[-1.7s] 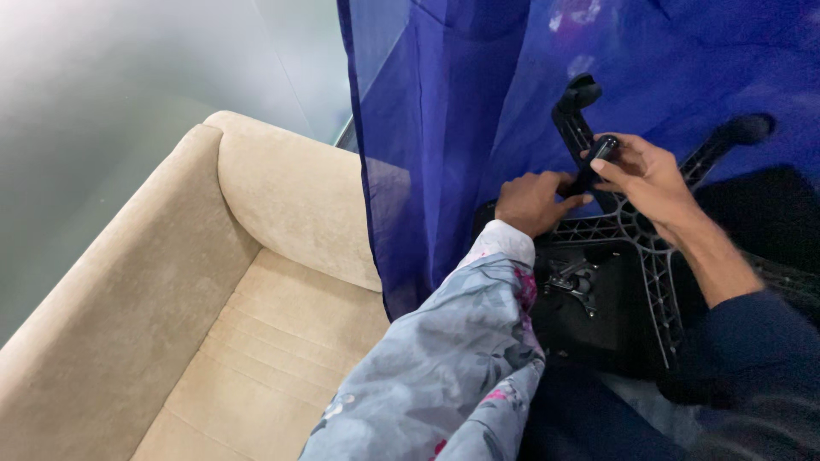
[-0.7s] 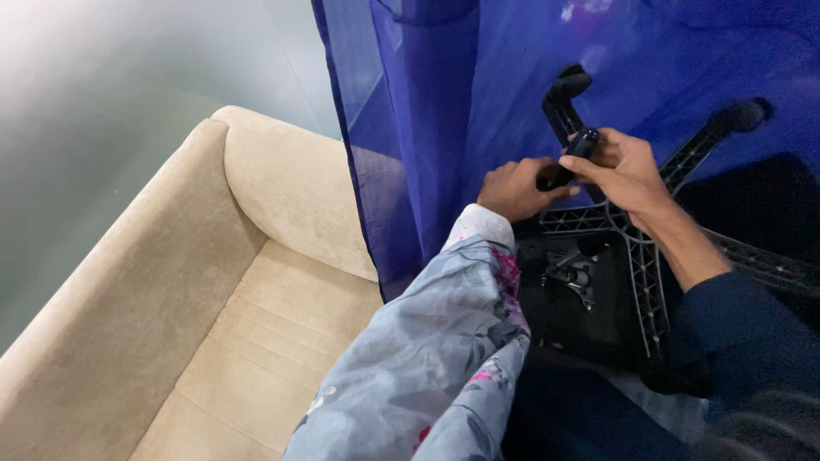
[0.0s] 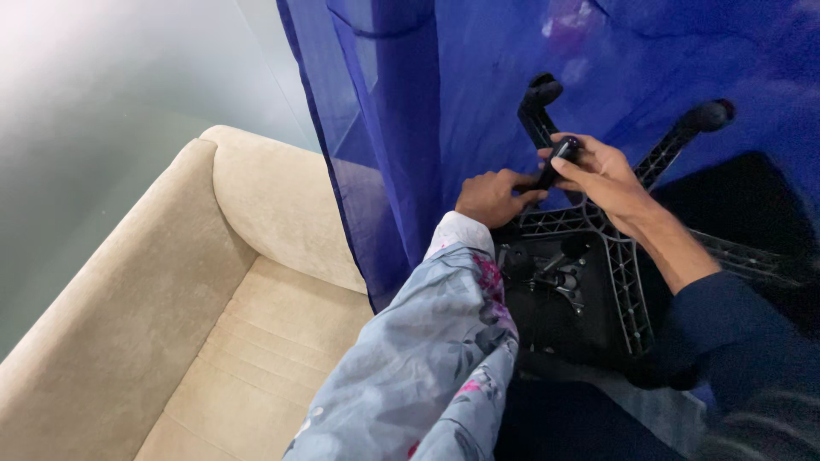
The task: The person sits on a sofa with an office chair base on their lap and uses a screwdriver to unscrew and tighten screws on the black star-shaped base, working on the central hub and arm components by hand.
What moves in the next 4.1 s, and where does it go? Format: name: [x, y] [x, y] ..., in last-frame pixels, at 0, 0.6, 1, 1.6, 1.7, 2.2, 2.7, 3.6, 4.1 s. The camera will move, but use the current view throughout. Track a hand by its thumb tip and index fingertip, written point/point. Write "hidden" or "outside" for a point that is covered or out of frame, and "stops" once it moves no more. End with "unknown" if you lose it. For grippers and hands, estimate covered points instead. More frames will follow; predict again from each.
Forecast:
right hand: [558, 161]/[554, 140] [550, 166]/[562, 150] [548, 161]/[556, 144] [545, 166]/[551, 159] [557, 157]/[552, 141] [558, 169]/[556, 147] [549, 175]/[556, 158] [546, 177]/[557, 160] [554, 171]/[561, 167]

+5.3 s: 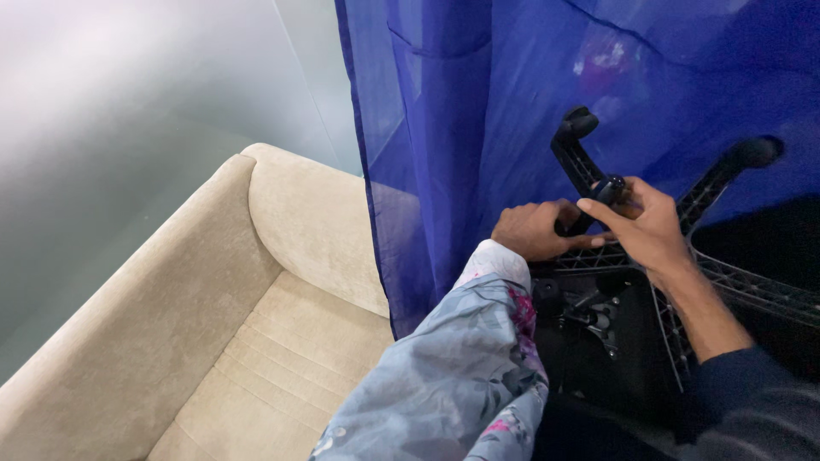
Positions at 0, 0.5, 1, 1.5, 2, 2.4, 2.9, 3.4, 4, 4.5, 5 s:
black-handled screwdriver: [596, 204] [597, 201] [600, 203] [599, 201] [628, 187] [631, 190] [605, 183] [604, 177] [606, 176] [607, 181] [611, 182]
left hand: [595, 242]/[569, 219] [589, 239]/[567, 219] [594, 239]/[568, 219] [604, 237]/[570, 214] [589, 248]/[586, 207] [567, 275]/[562, 229] [584, 230]/[567, 205] [595, 182]/[583, 172] [601, 209]/[580, 186] [598, 216]/[581, 199] [601, 212]/[586, 197]
right hand: [587, 206]/[595, 192] [595, 199]/[612, 182] [583, 198]/[588, 195] [591, 189]/[585, 190] [621, 181]/[627, 172] [630, 180]/[636, 170] [599, 175]/[611, 165] [597, 167]/[598, 146] [601, 171]/[621, 157] [598, 177]/[615, 171] [599, 176]/[607, 171]

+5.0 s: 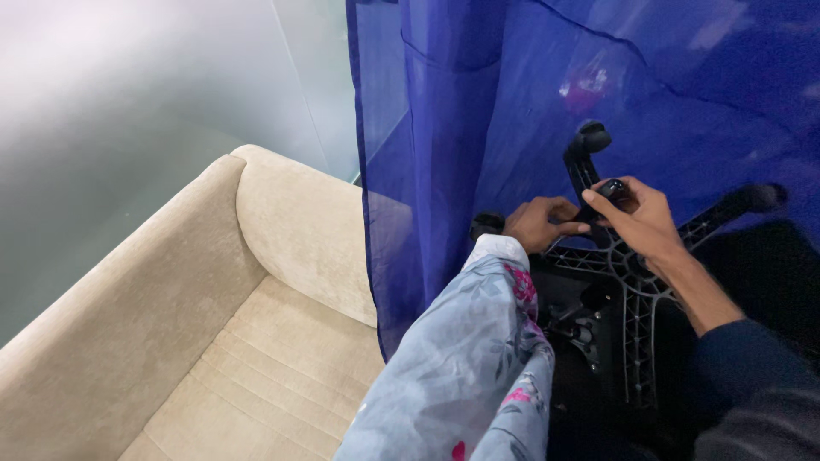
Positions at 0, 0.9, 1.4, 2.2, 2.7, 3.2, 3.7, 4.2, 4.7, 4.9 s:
black-handled screwdriver: [600, 202] [604, 209] [605, 214] [604, 218] [607, 220] [604, 215] stops
left hand: [589, 230]/[575, 216] [594, 237]/[580, 223] [591, 239]/[580, 226] [592, 249]/[575, 231] [594, 248]/[583, 235] [597, 243]/[583, 226] [596, 244]/[588, 223] [594, 245]/[580, 222] [590, 248]/[574, 224] [591, 239]/[583, 222]
right hand: [589, 197]/[596, 192] [590, 209]/[598, 197] [601, 207]/[606, 190] [594, 214]/[605, 209] [604, 206]/[611, 196] [603, 210]/[603, 194] [598, 217]/[600, 198] [594, 213]/[602, 200] [590, 214]/[605, 201] [595, 209]/[597, 198]

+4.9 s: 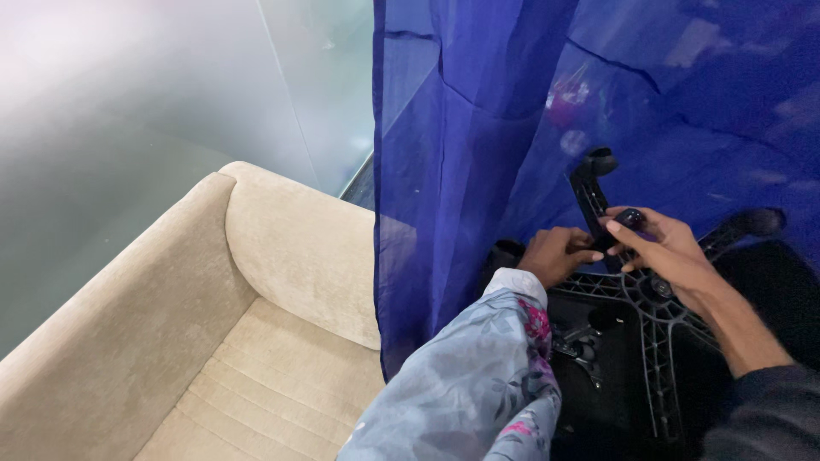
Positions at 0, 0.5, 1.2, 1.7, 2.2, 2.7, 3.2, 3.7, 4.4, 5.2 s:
right hand: [611, 229]/[609, 217] [611, 231]/[610, 211] [611, 227]/[614, 215] [606, 225]/[605, 206] [600, 225]/[616, 208] [604, 223]/[618, 222] [606, 224]/[611, 225] [613, 214]/[616, 201] [603, 224]/[622, 217] [599, 225]/[617, 222]

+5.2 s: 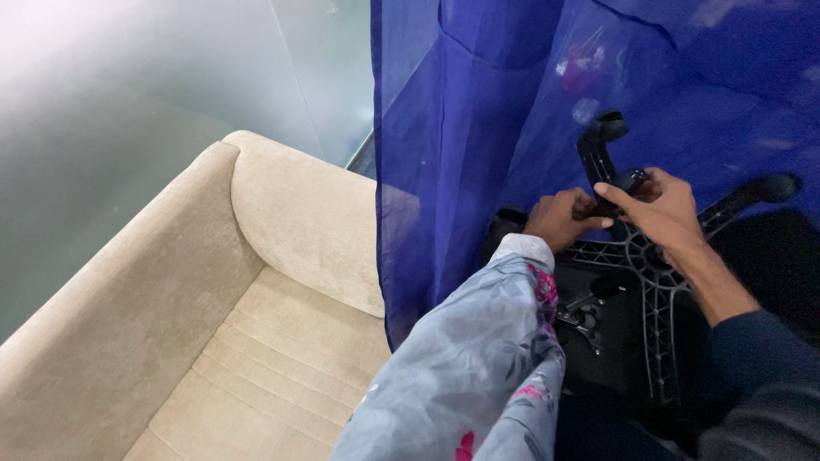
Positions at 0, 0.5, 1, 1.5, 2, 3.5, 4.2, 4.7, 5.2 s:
black-handled screwdriver: [616, 193] [614, 192] [617, 193] [609, 187] [620, 193] [634, 199] [624, 192] stops
right hand: [607, 194]/[625, 191] [599, 194]/[609, 184] [610, 184]/[615, 174] [609, 185]/[609, 159] [602, 202]/[618, 199] [624, 193]/[625, 183] [610, 193]/[623, 188] [610, 189]/[619, 192] [612, 179]/[615, 183]

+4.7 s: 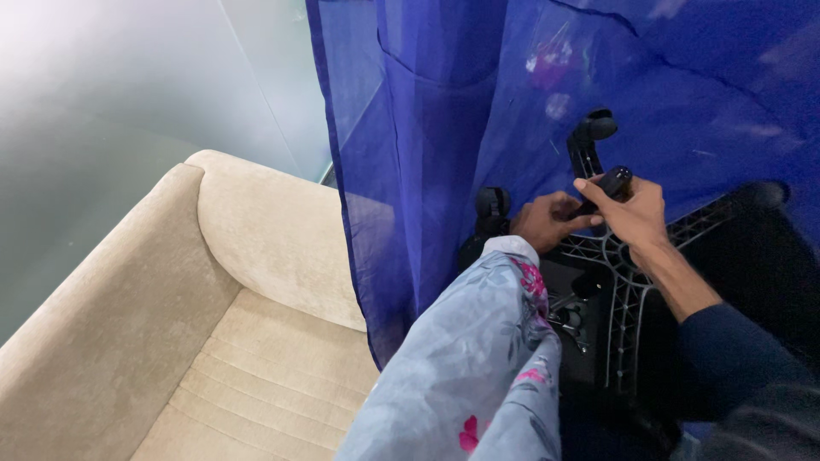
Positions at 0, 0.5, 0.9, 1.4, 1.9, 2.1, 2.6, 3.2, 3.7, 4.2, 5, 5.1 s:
right hand: [585, 189]/[594, 191] [586, 180]/[590, 183] [585, 177]/[592, 183] [582, 187]/[588, 181] [599, 179]/[599, 163] [592, 189]/[605, 180] [586, 193]/[595, 196] [596, 189]/[596, 172] [587, 197]/[596, 194] [585, 204]/[590, 197] [588, 200]/[595, 202] [593, 188]/[589, 178]

